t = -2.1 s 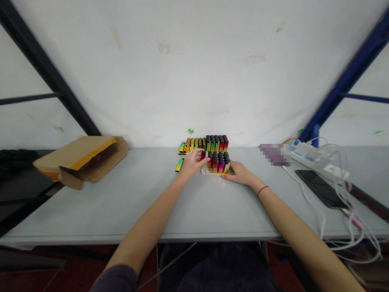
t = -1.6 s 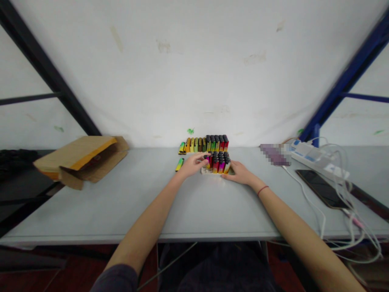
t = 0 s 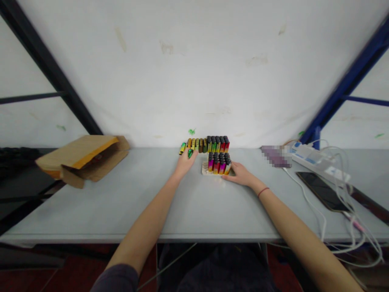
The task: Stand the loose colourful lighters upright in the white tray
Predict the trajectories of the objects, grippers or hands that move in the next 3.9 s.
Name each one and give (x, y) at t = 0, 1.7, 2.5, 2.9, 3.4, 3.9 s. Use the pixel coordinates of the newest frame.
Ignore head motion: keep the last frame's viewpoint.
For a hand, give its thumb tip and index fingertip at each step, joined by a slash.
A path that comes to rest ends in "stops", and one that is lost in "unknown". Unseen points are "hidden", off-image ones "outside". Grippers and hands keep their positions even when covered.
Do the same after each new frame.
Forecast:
green and yellow lighter: (190, 153) hidden (201, 160) (207, 162) (211, 166) (211, 166)

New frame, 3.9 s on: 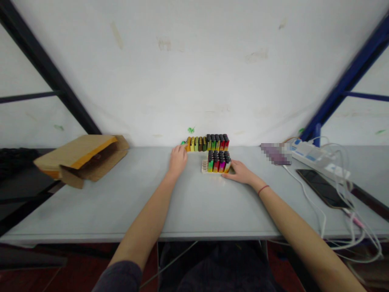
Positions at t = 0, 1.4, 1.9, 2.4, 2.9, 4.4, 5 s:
green and yellow lighter: (182, 144) (167, 151) (167, 152) (167, 152) (162, 159) (191, 160) (188, 161)
red and yellow lighter: hidden (184, 149) (184, 149) (189, 157) stops
green and yellow lighter: hidden (178, 149) (179, 155) (180, 161) (178, 163) hidden hidden
white and yellow lighter: hidden hidden (182, 157) (185, 169) (185, 160) stops
left hand: (187, 151)/(190, 146) (177, 156)/(177, 153) (187, 158)/(185, 149) (190, 171)/(191, 162) (183, 167)/(181, 156) (190, 148)/(194, 162) (186, 154)/(189, 164)

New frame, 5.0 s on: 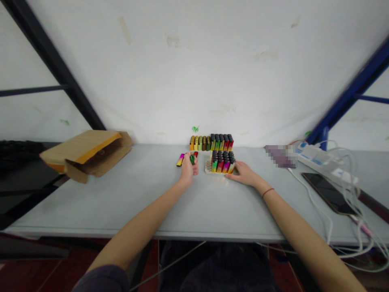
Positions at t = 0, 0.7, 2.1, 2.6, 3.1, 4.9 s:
green and yellow lighter: (193, 160) (201, 152) (208, 156) stops
purple and yellow lighter: (181, 160) (181, 160) (181, 156) (188, 150) (193, 152) (194, 156)
left hand: (190, 153)/(193, 162) (201, 145)/(201, 150) (183, 156)/(181, 159) (189, 146)/(188, 151) (193, 143)/(197, 149) (192, 151)/(195, 157)

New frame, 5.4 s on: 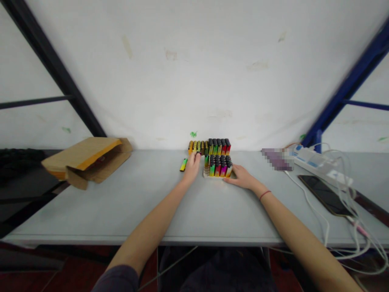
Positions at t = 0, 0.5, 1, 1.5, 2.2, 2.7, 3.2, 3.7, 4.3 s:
purple and yellow lighter: (196, 157) (205, 162) stops
left hand: (200, 153)/(200, 155) (206, 160)/(208, 158) (205, 162)/(206, 158) (196, 162)/(192, 161) (197, 163)/(197, 163) (195, 149)/(199, 160) (193, 156)/(195, 164) stops

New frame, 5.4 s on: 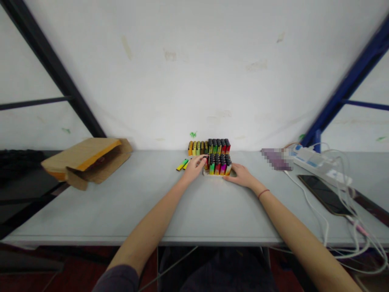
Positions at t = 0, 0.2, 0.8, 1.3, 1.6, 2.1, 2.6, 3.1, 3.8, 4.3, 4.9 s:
green and yellow lighter: (182, 165) (182, 165) (183, 161) (187, 155) (188, 158) (193, 160) (192, 160) (189, 158) (201, 156) (207, 162) (206, 162)
left hand: (206, 159)/(209, 157) (206, 160)/(209, 157) (189, 163)/(185, 165) (184, 147)/(190, 153) (185, 148)/(191, 154) (191, 152)/(195, 160) (191, 153)/(194, 160) (188, 152)/(191, 159) (203, 157)/(203, 155) (207, 164)/(207, 157) (193, 166)/(189, 166)
right hand: (223, 177)/(225, 170) (223, 177)/(225, 170) (223, 177)/(225, 171) (223, 177)/(224, 170) (223, 177)/(224, 170) (223, 177)/(224, 169) (223, 177)/(223, 168) (223, 177)/(224, 169) (223, 172)/(225, 162) (223, 172)/(226, 165) (223, 172)/(226, 165)

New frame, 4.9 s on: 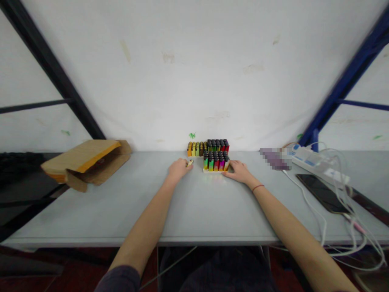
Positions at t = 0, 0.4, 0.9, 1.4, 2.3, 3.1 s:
white and yellow lighter: (190, 163) (190, 157) (192, 156) (192, 159) (195, 161) (199, 161)
left hand: (193, 167)/(188, 167) (195, 161)/(193, 157) (192, 148)/(193, 153) (198, 154)/(193, 164) (200, 159)/(197, 165) (204, 162)/(199, 159)

